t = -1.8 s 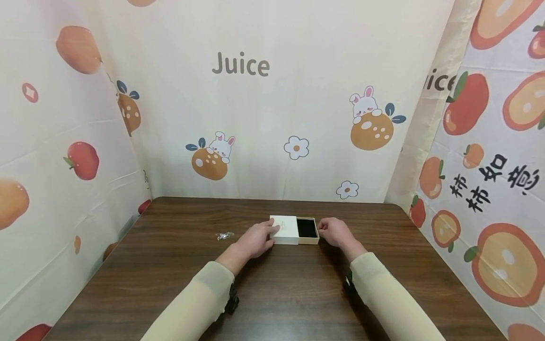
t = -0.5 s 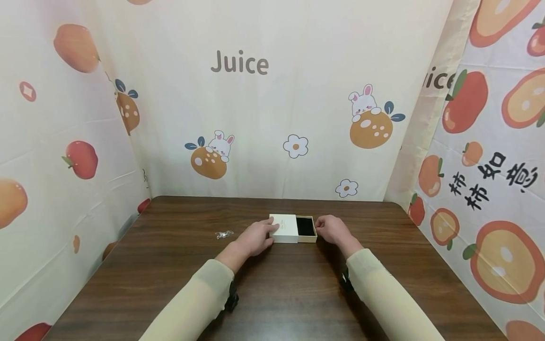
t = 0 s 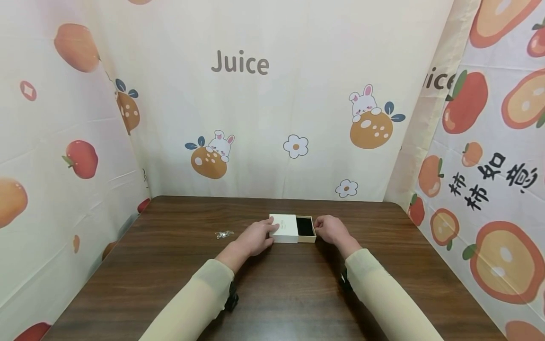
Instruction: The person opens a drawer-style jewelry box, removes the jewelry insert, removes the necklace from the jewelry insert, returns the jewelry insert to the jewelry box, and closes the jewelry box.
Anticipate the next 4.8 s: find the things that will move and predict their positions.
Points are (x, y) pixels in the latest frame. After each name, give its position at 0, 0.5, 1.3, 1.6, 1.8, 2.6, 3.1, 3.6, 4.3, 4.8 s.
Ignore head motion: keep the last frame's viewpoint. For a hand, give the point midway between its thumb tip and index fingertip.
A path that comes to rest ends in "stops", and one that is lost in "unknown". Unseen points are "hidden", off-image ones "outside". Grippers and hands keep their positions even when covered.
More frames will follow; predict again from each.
right hand: (317, 232) (316, 232) (311, 231) (310, 232) (309, 232) (299, 231) (299, 232) (299, 232) (314, 226) (316, 225)

